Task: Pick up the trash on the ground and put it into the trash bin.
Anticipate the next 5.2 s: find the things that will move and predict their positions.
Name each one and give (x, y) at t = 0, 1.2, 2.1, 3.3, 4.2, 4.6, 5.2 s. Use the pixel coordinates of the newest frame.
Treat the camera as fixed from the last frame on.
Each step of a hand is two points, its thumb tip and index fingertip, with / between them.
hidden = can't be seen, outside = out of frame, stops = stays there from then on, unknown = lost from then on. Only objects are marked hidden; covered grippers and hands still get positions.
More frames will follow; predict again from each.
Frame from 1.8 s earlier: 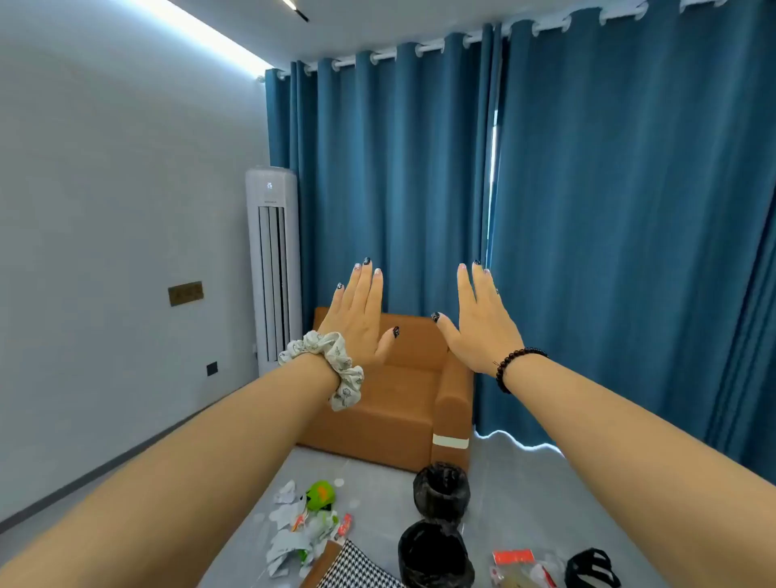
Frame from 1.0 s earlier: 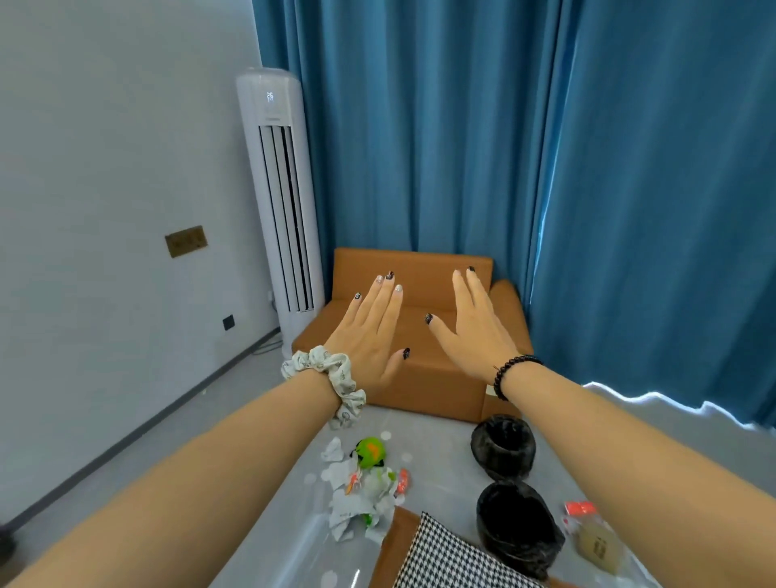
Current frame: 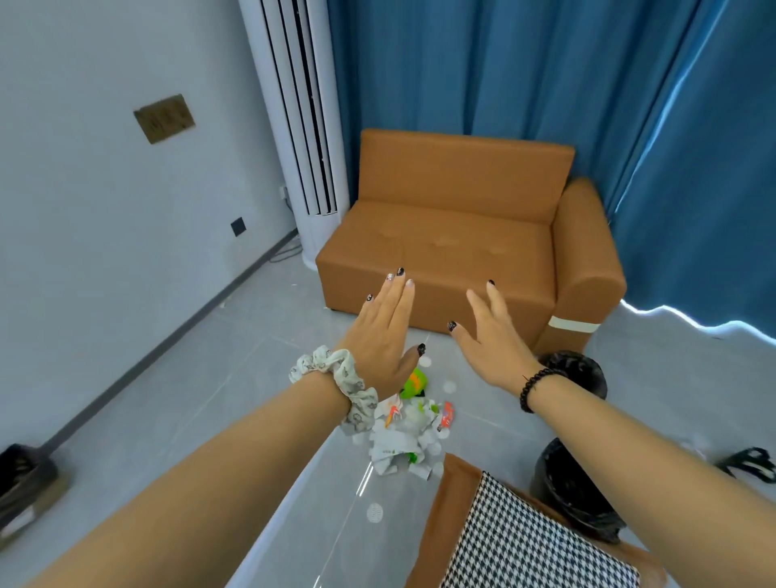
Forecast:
left hand: (419, 346)/(405, 291) (410, 252)/(414, 227) (456, 214)/(443, 202) (443, 314)/(428, 310) (438, 373)/(418, 369) (413, 389)/(401, 379) (380, 462)/(375, 452)
right hand: (453, 321)/(471, 287) (419, 257)/(439, 253) (466, 224)/(469, 222) (456, 312)/(457, 311) (437, 378)/(437, 370) (428, 380)/(426, 373) (406, 422)/(398, 413)

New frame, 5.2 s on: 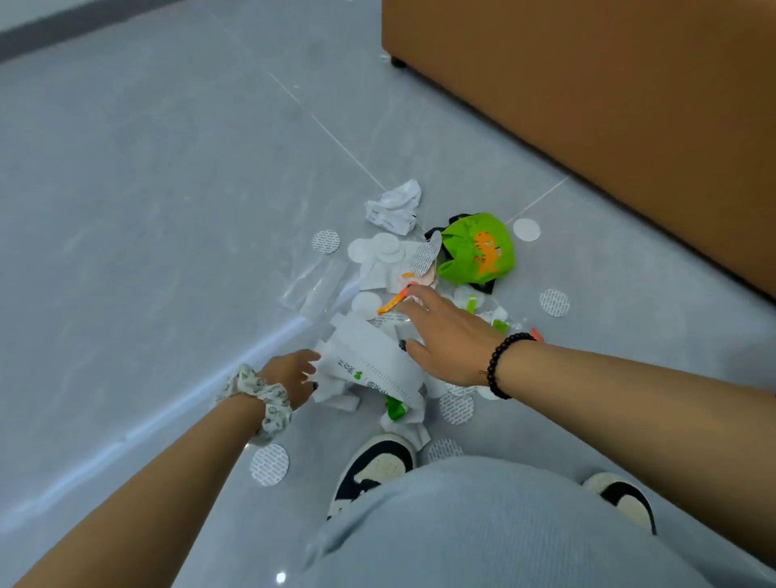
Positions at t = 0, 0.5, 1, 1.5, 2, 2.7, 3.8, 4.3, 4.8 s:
round printed seal liner: (269, 464) (270, 464) (280, 439) (436, 283) outside outside (652, 306) (704, 298) outside
trash bin with black liner: outside outside outside outside outside outside (713, 356) (732, 367) (721, 375)
left hand: (312, 386)/(317, 357) (285, 479)/(273, 431) (294, 444)/(274, 443) (441, 300)/(424, 288) outside outside (645, 311)/(651, 297) (699, 301)/(682, 292) outside/(770, 180)
right hand: (405, 338)/(398, 303) (367, 392)/(362, 358) (414, 377)/(409, 344) (605, 339)/(586, 286) outside outside outside outside outside

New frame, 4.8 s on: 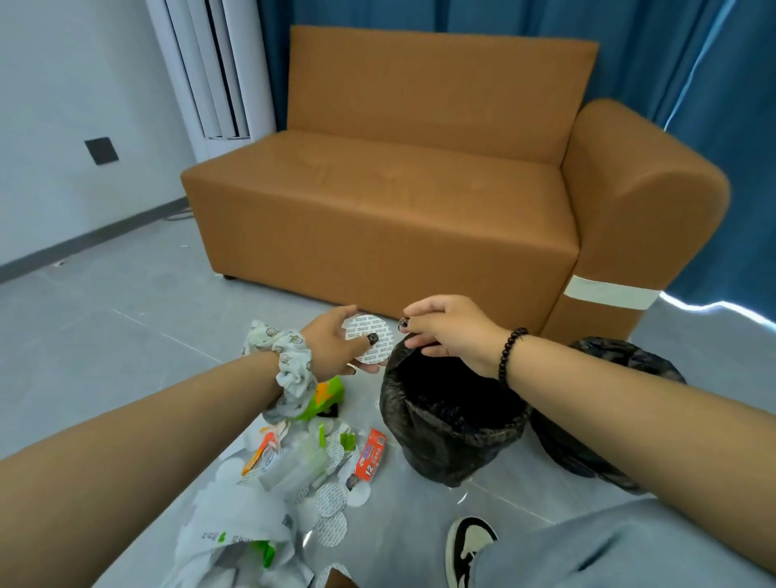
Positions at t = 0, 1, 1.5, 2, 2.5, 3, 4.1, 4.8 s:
round printed seal liner: (369, 338) (454, 371) hidden hidden hidden hidden hidden hidden
white tote bag with green print: (236, 529) (236, 529) (236, 529) (260, 533) (298, 324) (325, 275) (334, 331) (344, 335)
left hand: (374, 338)/(359, 305) (360, 400)/(356, 378) (297, 459)/(295, 444) (263, 526)/(286, 463) (295, 356)/(302, 313) (311, 323)/(327, 306) (314, 340)/(324, 315) (340, 300)/(344, 327)
right hand: (404, 323)/(403, 317) (474, 365)/(468, 374) (365, 367)/(374, 372) (342, 405)/(349, 408) (330, 342)/(320, 296) (362, 275)/(345, 242) (341, 337)/(339, 306) (357, 316)/(364, 320)

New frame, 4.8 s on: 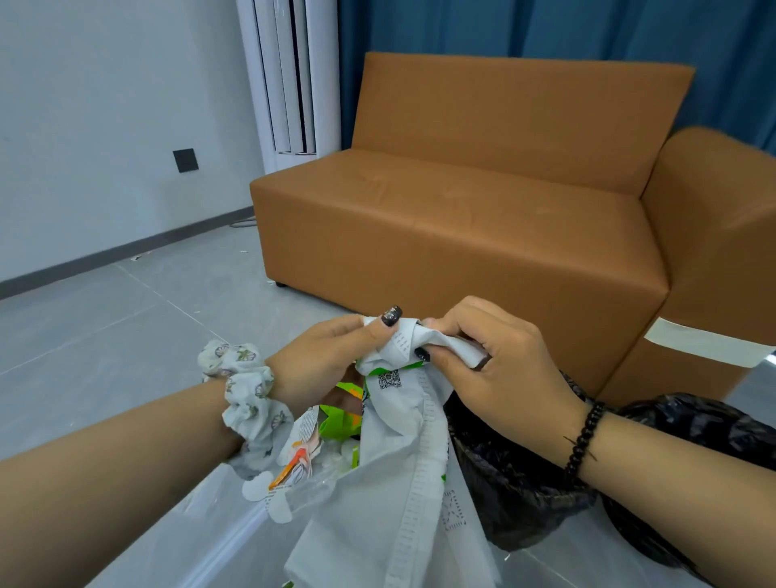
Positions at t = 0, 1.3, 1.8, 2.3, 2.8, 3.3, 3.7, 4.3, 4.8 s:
white tote bag with green print: (406, 358) (408, 341) (408, 329) (401, 343) (401, 353) (391, 350) (400, 337) (447, 347) (510, 370)
left hand: (409, 317)/(407, 348) (410, 315)/(399, 326) (404, 303)/(406, 328) (395, 338)/(394, 320) (395, 328)/(408, 354) (391, 364)/(378, 319) (392, 349)/(381, 308) (441, 348)/(426, 333) (475, 389)/(471, 364)
right hand: (426, 337)/(433, 343) (419, 366)/(412, 311) (434, 332)/(428, 297) (428, 340)/(418, 312) (430, 362)/(420, 325) (430, 331)/(412, 333) (428, 316)/(406, 324) (462, 329)/(444, 333) (519, 360)/(520, 350)

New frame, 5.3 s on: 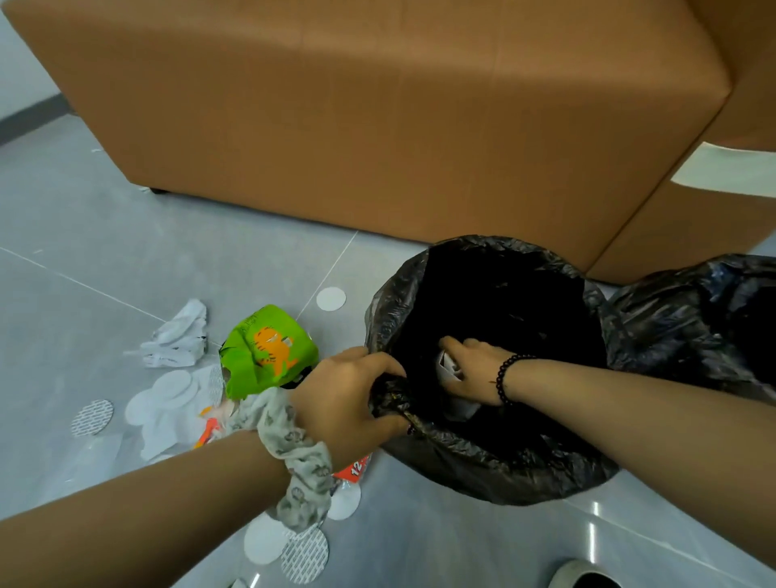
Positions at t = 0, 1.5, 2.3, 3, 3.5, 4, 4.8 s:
white tote bag with green print: (453, 378) (422, 344) stops
translucent plastic pouch: hidden (186, 497) (273, 518) (278, 517) (280, 537) outside outside
left hand: (411, 423)/(413, 370) (198, 510)/(206, 498) (254, 524)/(262, 485) (241, 504)/(253, 508) (216, 568)/(200, 572) (245, 562)/(257, 491) outside/(289, 482)
right hand: (438, 379)/(437, 334) (367, 444)/(348, 414) (349, 482)/(346, 410) (344, 498)/(332, 493) (354, 473)/(352, 480) outside/(311, 492) (339, 535)/(301, 475)

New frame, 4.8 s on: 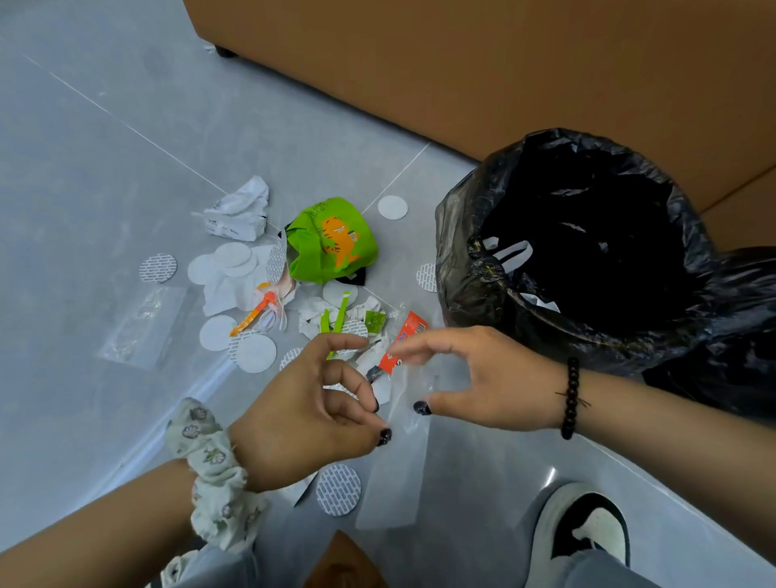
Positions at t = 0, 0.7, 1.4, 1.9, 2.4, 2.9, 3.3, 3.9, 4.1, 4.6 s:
translucent plastic pouch: (395, 446) (392, 402) (392, 425) (396, 431) (413, 396) (501, 267) (556, 293) (473, 269) stops
small white and green wrapper: (298, 489) (298, 489) (298, 489) (298, 489) (298, 489) (298, 489) (298, 489) (298, 489) (298, 489) (226, 483)
round printed seal liner: (338, 489) (338, 489) (338, 489) (338, 489) (338, 489) (338, 489) (338, 489) (338, 489) (338, 489) (346, 509)
left hand: (383, 434)/(375, 346) (343, 361)/(358, 358) (340, 384)/(375, 350) (377, 423)/(371, 371) (375, 384)/(377, 381) (382, 396)/(373, 356) (343, 397)/(349, 374) (302, 466)/(289, 420) (294, 457)/(288, 418) (300, 474)/(285, 451)
right hand: (414, 400)/(385, 344) (449, 364)/(434, 351) (448, 384)/(438, 347) (462, 403)/(438, 392) (454, 394)/(442, 388) (536, 286)/(540, 246) (563, 289)/(552, 269) (392, 403)/(378, 408) (360, 430)/(347, 416) (366, 495)/(346, 469)

